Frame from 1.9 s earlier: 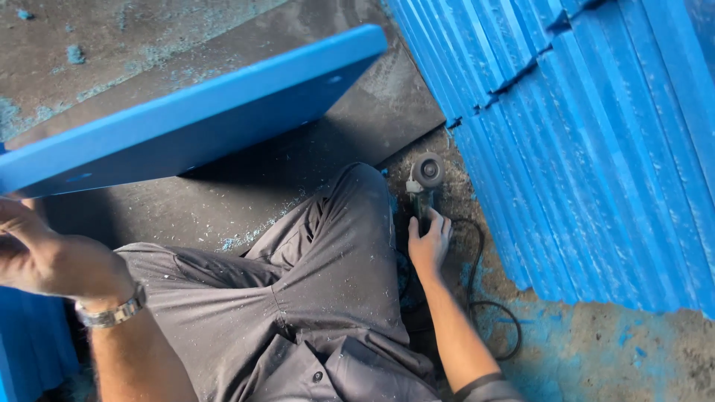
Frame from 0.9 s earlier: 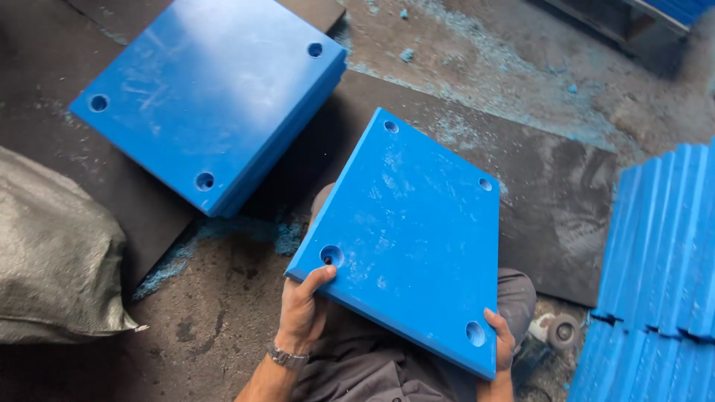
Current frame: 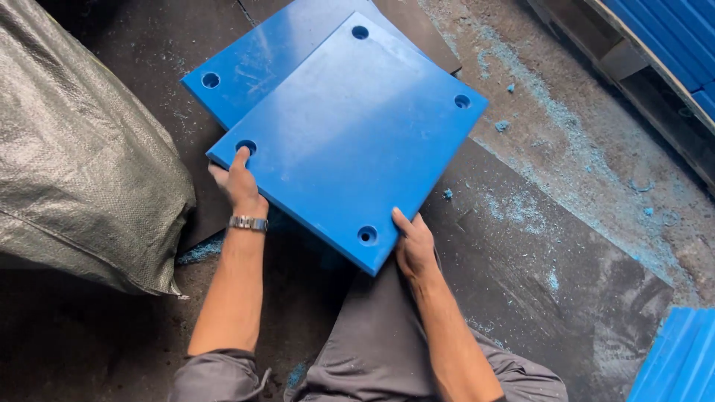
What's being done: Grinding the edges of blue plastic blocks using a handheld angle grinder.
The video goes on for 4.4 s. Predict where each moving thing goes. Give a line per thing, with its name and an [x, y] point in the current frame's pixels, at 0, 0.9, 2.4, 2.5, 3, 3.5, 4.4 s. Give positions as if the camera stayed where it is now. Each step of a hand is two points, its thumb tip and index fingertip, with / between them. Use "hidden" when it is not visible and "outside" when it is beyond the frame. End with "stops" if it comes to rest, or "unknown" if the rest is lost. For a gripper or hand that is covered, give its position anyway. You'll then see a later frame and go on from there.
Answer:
blue plastic block with four holes: [352, 140] [334, 106] [331, 113] [330, 114] [331, 119] [333, 110] [322, 115]
left hand: [244, 150]/[215, 156] [224, 99]/[201, 104] [223, 99]/[202, 97] [225, 97]/[203, 96] [220, 101]/[202, 97] [244, 108]/[222, 116] [261, 118]/[239, 98]
right hand: [396, 209]/[395, 198] [450, 80]/[475, 59] [451, 101]/[463, 94] [452, 100]/[464, 93] [454, 98]/[466, 90] [450, 96]/[461, 91] [464, 269]/[471, 260]

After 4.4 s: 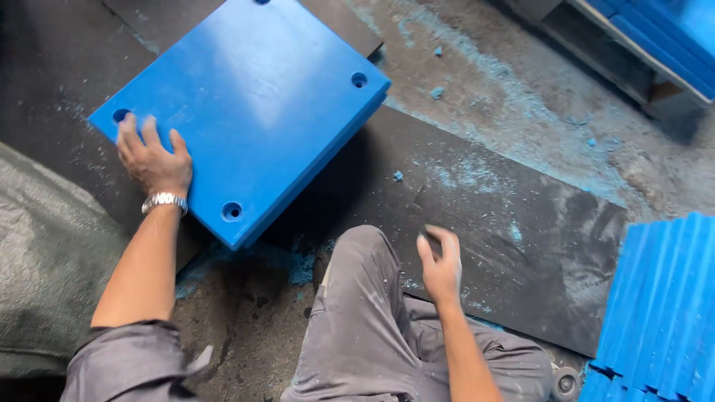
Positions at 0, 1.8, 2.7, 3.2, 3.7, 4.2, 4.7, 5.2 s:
blue plastic block with four holes: [244, 112] [366, 167] stops
blue plastic block with four holes: hidden outside outside outside outside [523, 295] [535, 295] [577, 298]
handheld angle grinder: [562, 385] [562, 385] [562, 385] [562, 385] [562, 385] [535, 396] outside outside
left hand: [166, 131]/[133, 115] [448, 280]/[450, 266] outside outside [631, 261]/[639, 297] [398, 196]/[405, 212] [541, 325]/[558, 290] [532, 295]/[537, 273]
right hand: [421, 240]/[427, 229] outside outside unknown

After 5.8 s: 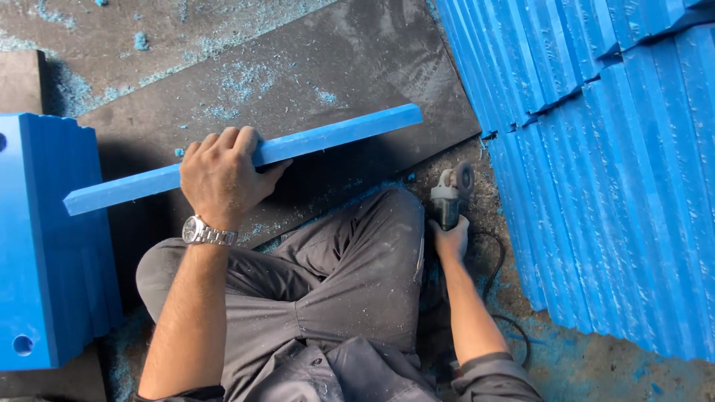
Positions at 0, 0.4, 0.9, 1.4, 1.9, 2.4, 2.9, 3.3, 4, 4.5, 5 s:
blue plastic block with four holes: [255, 156] [253, 164] [254, 168] [269, 179] [269, 179] [267, 181] [264, 180] [260, 177] [239, 196] [238, 181] [238, 199]
handheld angle grinder: [448, 203] [474, 215] [466, 224] [463, 210] [461, 208] [436, 217] [382, 219] [469, 204] [416, 209] [403, 218] [308, 244]
left hand: [283, 161]/[249, 150] [281, 169]/[253, 149] [286, 174]/[261, 149] [280, 184]/[264, 161] [286, 187]/[264, 164] [282, 186]/[263, 167] [279, 187]/[263, 170] [285, 185]/[261, 166] [215, 221]/[188, 202] [174, 213]/[136, 195] [177, 221]/[121, 211]
right hand: [432, 220]/[457, 213] [465, 236]/[454, 224] [457, 252]/[451, 219] [447, 230]/[453, 197] [443, 227]/[449, 195] [416, 240]/[422, 211] [370, 254]/[381, 216] [454, 222]/[455, 198] [388, 236]/[397, 210] [373, 248]/[381, 218] [280, 283]/[296, 241]

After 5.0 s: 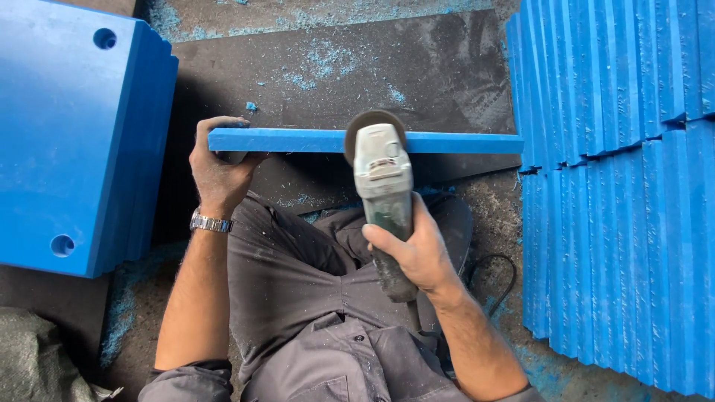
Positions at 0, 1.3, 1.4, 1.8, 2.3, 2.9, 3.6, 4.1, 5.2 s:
blue plastic block with four holes: [357, 142] [357, 134] [358, 137] [355, 138] [353, 141] [361, 140] [350, 152] [372, 130] [398, 74]
handheld angle grinder: [387, 207] [360, 214] [319, 212] [337, 215] [259, 218] [246, 244] [489, 242] [559, 269] [561, 263]
left hand: [274, 150]/[236, 121] [259, 148]/[217, 122] [259, 148]/[218, 124] [263, 150]/[220, 125] [260, 148]/[218, 125] [259, 147]/[227, 125] [266, 156]/[234, 135] [272, 137]/[251, 113] [490, 88]/[495, 46]
right hand: [373, 227]/[385, 198] [339, 240]/[352, 208] [300, 242]/[317, 204] [313, 241]/[330, 207] [242, 250]/[264, 207] [233, 261]/[248, 227] [494, 235]/[477, 222] [577, 263]/[550, 247] [568, 271]/[548, 242]

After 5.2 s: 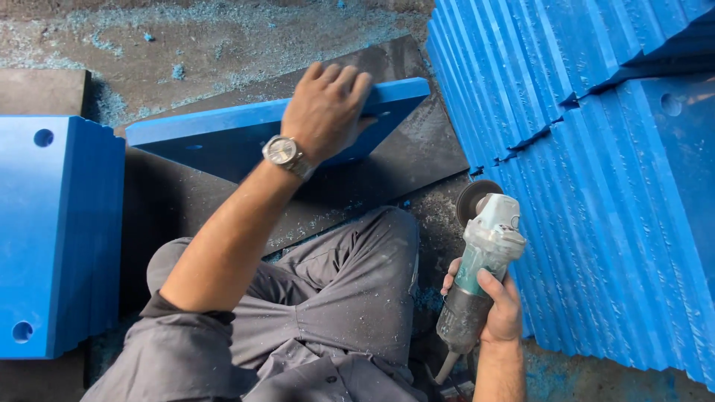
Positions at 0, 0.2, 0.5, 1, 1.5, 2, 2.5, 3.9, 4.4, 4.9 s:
blue plastic block with four holes: [279, 128] [300, 133] [299, 153] [311, 186] [315, 190] [315, 187] [309, 189] [306, 190] stops
handheld angle grinder: [480, 266] [476, 256] [472, 245] [486, 233] [481, 237] [473, 236] [380, 251] [265, 277] [286, 276] [283, 284]
left hand: [369, 120]/[357, 85] [285, 142]/[253, 103] [232, 173]/[151, 136] [248, 219]/[211, 193] [252, 224]/[217, 192] [253, 218]/[216, 192] [250, 220]/[214, 194] [234, 213]/[204, 200] stops
right hand: [483, 273]/[468, 246] [482, 263]/[462, 236] [477, 252]/[460, 223] [486, 240]/[474, 210] [476, 243]/[469, 213] [461, 246]/[454, 222] [370, 275]/[373, 244] [250, 303]/[265, 258] [267, 298]/[279, 261] [257, 306]/[274, 266]

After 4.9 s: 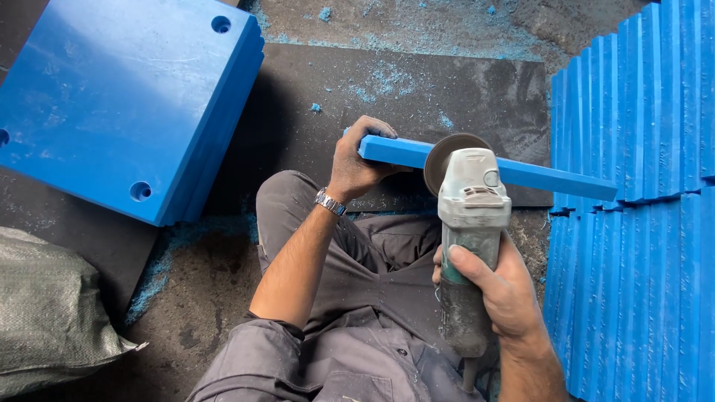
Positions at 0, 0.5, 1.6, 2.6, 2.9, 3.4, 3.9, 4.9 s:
blue plastic block with four holes: [492, 168] [488, 170] [471, 179] [470, 181] [483, 129] [422, 72] [430, 120] [431, 150]
handheld angle grinder: [469, 243] [448, 250] [637, 308] [639, 317] [615, 333] [576, 321] [591, 311] [578, 240]
left hand: [402, 164]/[389, 135] [402, 163]/[390, 137] [404, 180]/[391, 148] [408, 178]/[392, 147] [416, 121]/[406, 96] [538, 85]/[543, 45] [528, 148]/[541, 137] [415, 167]/[398, 136]
right hand: [450, 252]/[450, 224] [432, 267]/[430, 235] [646, 309]/[610, 284] [663, 315]/[617, 293] [642, 329]/[597, 311] [597, 317]/[561, 305] [598, 319]/[582, 291] [568, 241]/[560, 231]

